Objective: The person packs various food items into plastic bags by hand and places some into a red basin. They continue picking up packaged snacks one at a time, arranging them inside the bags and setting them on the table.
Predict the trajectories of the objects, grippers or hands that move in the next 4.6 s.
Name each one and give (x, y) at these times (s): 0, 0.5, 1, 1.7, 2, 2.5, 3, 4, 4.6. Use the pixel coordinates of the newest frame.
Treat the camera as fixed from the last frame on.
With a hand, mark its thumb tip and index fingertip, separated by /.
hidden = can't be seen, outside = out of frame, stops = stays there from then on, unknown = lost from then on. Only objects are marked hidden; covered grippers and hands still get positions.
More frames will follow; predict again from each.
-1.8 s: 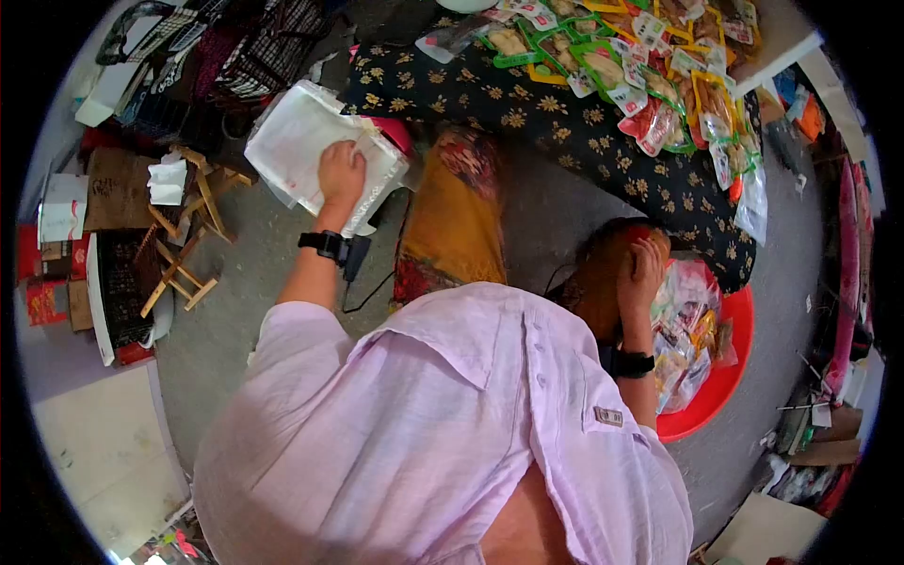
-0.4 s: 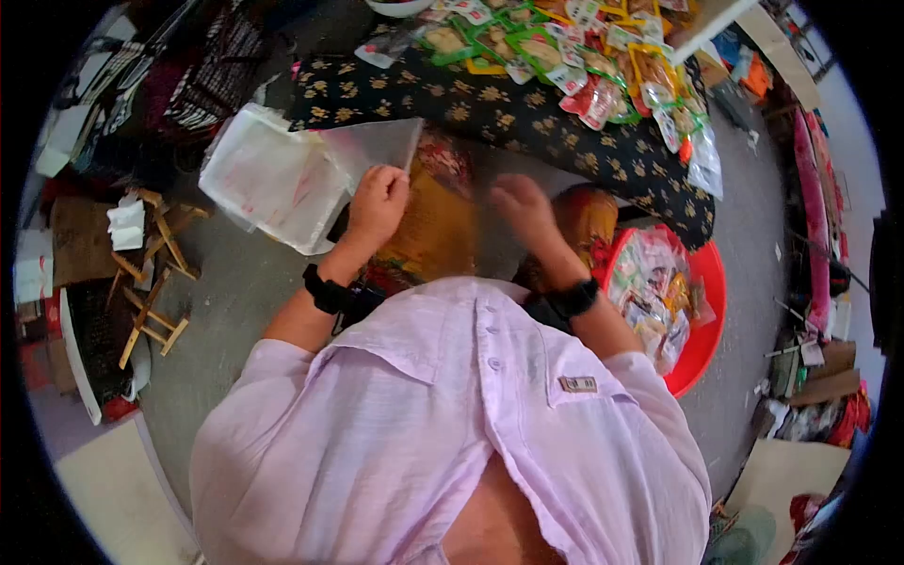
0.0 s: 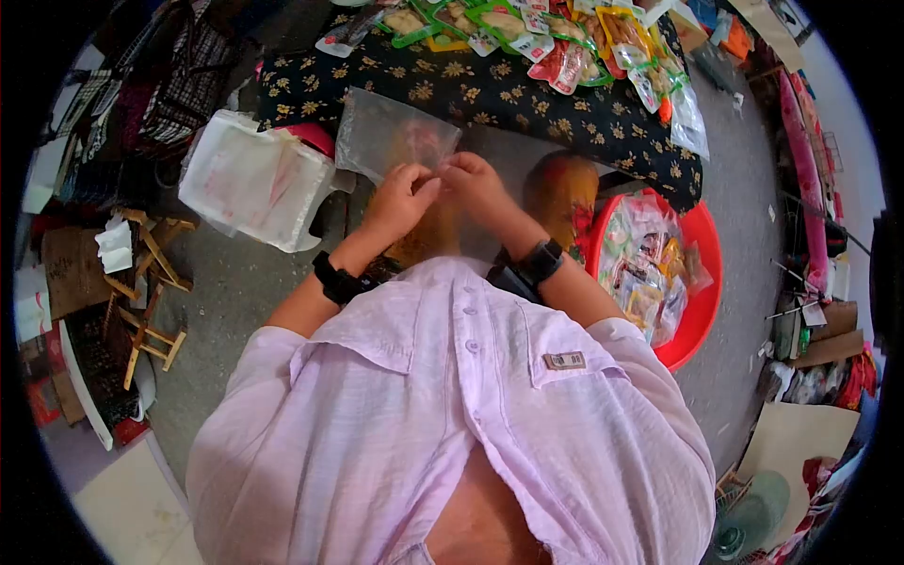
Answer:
clear plastic zip bag: (395, 137) (404, 120) (444, 42) (432, 64) (432, 68) (428, 70) (400, 84) (437, 50) (439, 47)
red snack packet: (562, 66) (562, 66) (562, 66) (562, 66) (594, 93) (541, 110) (498, 85) (476, 69) (463, 56)
left hand: (431, 183)/(427, 179) (408, 150)/(404, 145) (471, 86)/(474, 76) (484, 94)/(480, 89) (485, 91)/(482, 86) (495, 90)/(487, 80) (483, 77)/(482, 66) (492, 102)/(490, 99) (486, 97)/(484, 95)
right hand: (444, 164)/(439, 169) (458, 153)/(453, 151) (503, 86)/(497, 85) (571, 85)/(576, 87) (621, 116)/(618, 113) (584, 122)/(578, 119) (534, 82)/(529, 82) (506, 100)/(505, 91) (497, 105)/(496, 101)

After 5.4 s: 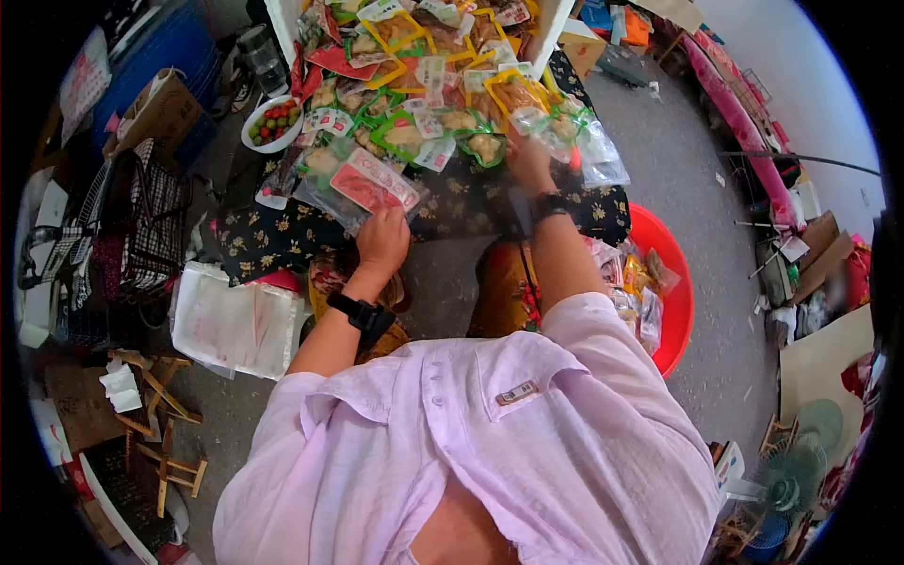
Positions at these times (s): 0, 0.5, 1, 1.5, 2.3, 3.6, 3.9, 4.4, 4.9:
clear plastic zip bag: (356, 186) (358, 184) (359, 187) (370, 203) (370, 203) (359, 199) (357, 197) (352, 202) (346, 206)
red snack packet: (374, 185) (374, 184) (374, 183) (375, 192) (375, 192) (371, 191) (371, 191) (366, 192) (350, 193)
red snack packet: (342, 64) (342, 64) (342, 64) (342, 64) (352, 59) (468, 235) (461, 240) (437, 250) (369, 223)
yellow snack packet: (518, 99) (501, 95) (476, 104) stops
left hand: (403, 220)/(399, 217) (403, 220)/(399, 218) (402, 222)/(399, 218) (391, 172)/(388, 160) (360, 61)/(362, 66) (402, 247)/(392, 236) (397, 242)/(388, 239) (405, 233)/(398, 233) (398, 238)/(392, 233)
right hand: (517, 139)/(517, 136) (501, 121)/(497, 122) (500, 131)/(507, 133) (486, 165)/(489, 160) (486, 166)/(488, 157) (504, 249)/(496, 236) (489, 252)/(485, 242) (464, 254)/(454, 246) (409, 216)/(407, 219)

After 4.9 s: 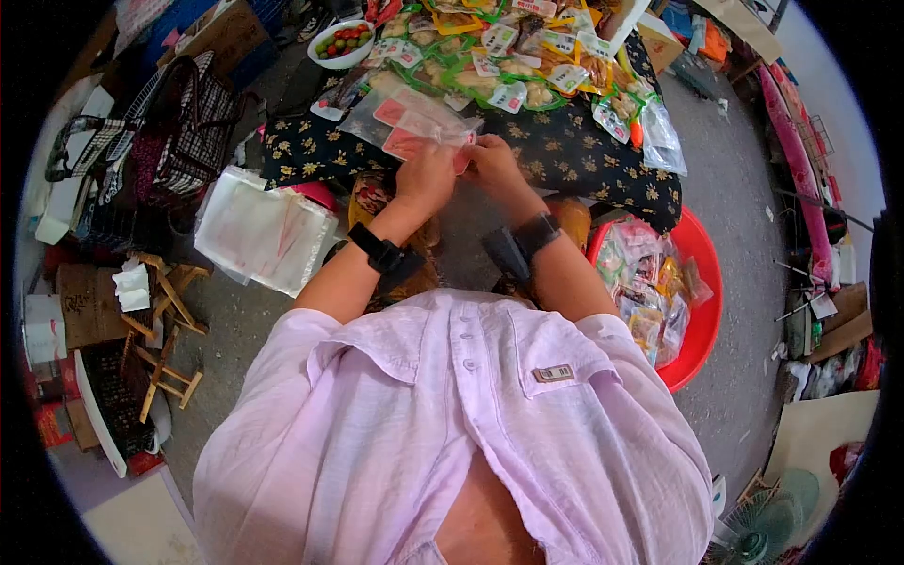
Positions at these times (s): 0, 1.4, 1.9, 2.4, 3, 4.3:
red snack packet: (424, 143) (399, 142) (399, 142) (399, 142) (399, 142) (392, 136)
red snack packet: hidden (393, 1) (389, 21) (440, 148) (466, 206) (513, 199)
left hand: (450, 162)/(445, 157) (395, 18)/(389, 13) (360, 12)/(370, 10) (401, 142)/(419, 131) (431, 193)/(445, 187) (461, 168)/(445, 139)
right hand: (466, 145)/(463, 147) (499, 134)/(500, 128) (497, 134)/(499, 127) (522, 159)/(518, 156) (522, 208)/(515, 202) (535, 207)/(530, 197)

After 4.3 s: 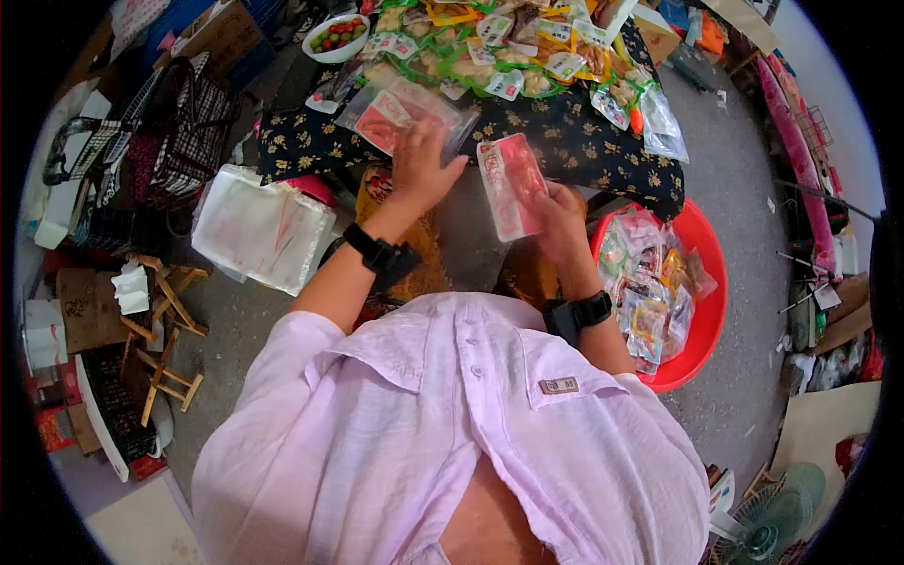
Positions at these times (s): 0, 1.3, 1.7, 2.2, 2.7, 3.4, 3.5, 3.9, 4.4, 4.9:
clear plastic zip bag: (407, 117) (401, 114) (427, 118) (534, 213) (664, 294) (675, 350) (669, 350) hidden hidden hidden
red snack packet: (387, 126) (391, 123) (420, 119) (523, 222) (676, 289) (678, 348) (675, 349) hidden hidden hidden
red snack packet: (513, 186) (557, 109) stops
left hand: (458, 154)/(441, 126) (425, 172)/(427, 154) (398, 160)/(399, 150) (468, 163)/(472, 153) (493, 217)/(497, 210) (449, 212)/(450, 205) (448, 211)/(449, 206) (375, 188)/(376, 183) (261, 210)/(248, 200) (251, 236)/(250, 239)
right hand: (535, 193)/(530, 183) (459, 116)/(471, 105) (461, 118)/(452, 111) (603, 191)/(593, 177) (679, 298)/(674, 293) (674, 366)/(674, 366) (650, 365)/(648, 367) (637, 285)/(633, 289) (564, 219)/(565, 206) (555, 216)/(555, 205)

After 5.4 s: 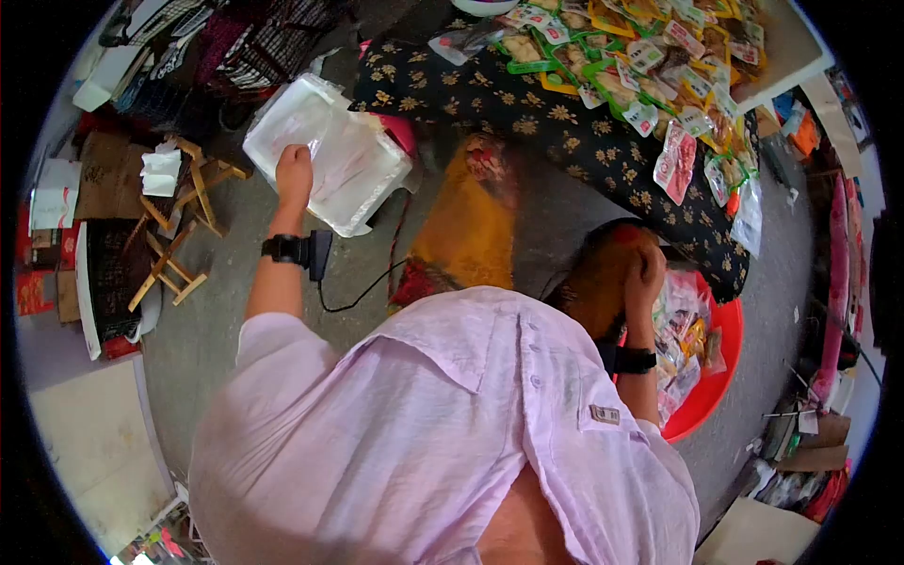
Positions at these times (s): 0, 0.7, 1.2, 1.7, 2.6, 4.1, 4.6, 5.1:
clear plastic zip bag: (325, 155) (531, 183) (559, 183) (568, 163) (540, 180) (586, 70) (557, 103) (554, 104)
left hand: (305, 147)/(306, 148) (492, 166)/(496, 172) (487, 160)/(483, 157) (568, 214)/(559, 198) (560, 215)/(562, 215) (594, 98)/(592, 94) (578, 148)/(574, 144) (582, 151)/(582, 142)
right hand: (638, 256)/(642, 247) (557, 183)/(545, 173) (603, 172)/(597, 175) (579, 188)/(573, 196) (579, 201)/(576, 195) (618, 142)/(628, 122) (618, 153)/(626, 143) (665, 175)/(688, 178)

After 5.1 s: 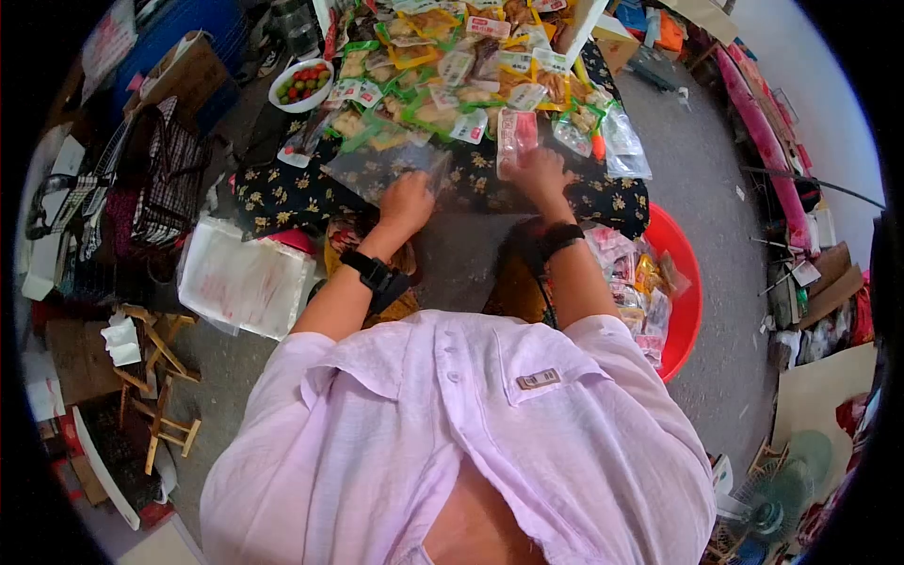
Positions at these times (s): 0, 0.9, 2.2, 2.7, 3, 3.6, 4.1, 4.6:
red snack packet: (517, 141) (484, 199) (451, 191) (434, 173) (407, 166) (397, 165) stops
right hand: (511, 164)/(536, 153) (505, 193)/(501, 186) (483, 220)/(476, 215) (457, 186)/(449, 181) (433, 184)/(428, 179) (536, 121)/(545, 118) (531, 105)/(545, 100) (535, 103)/(550, 96)

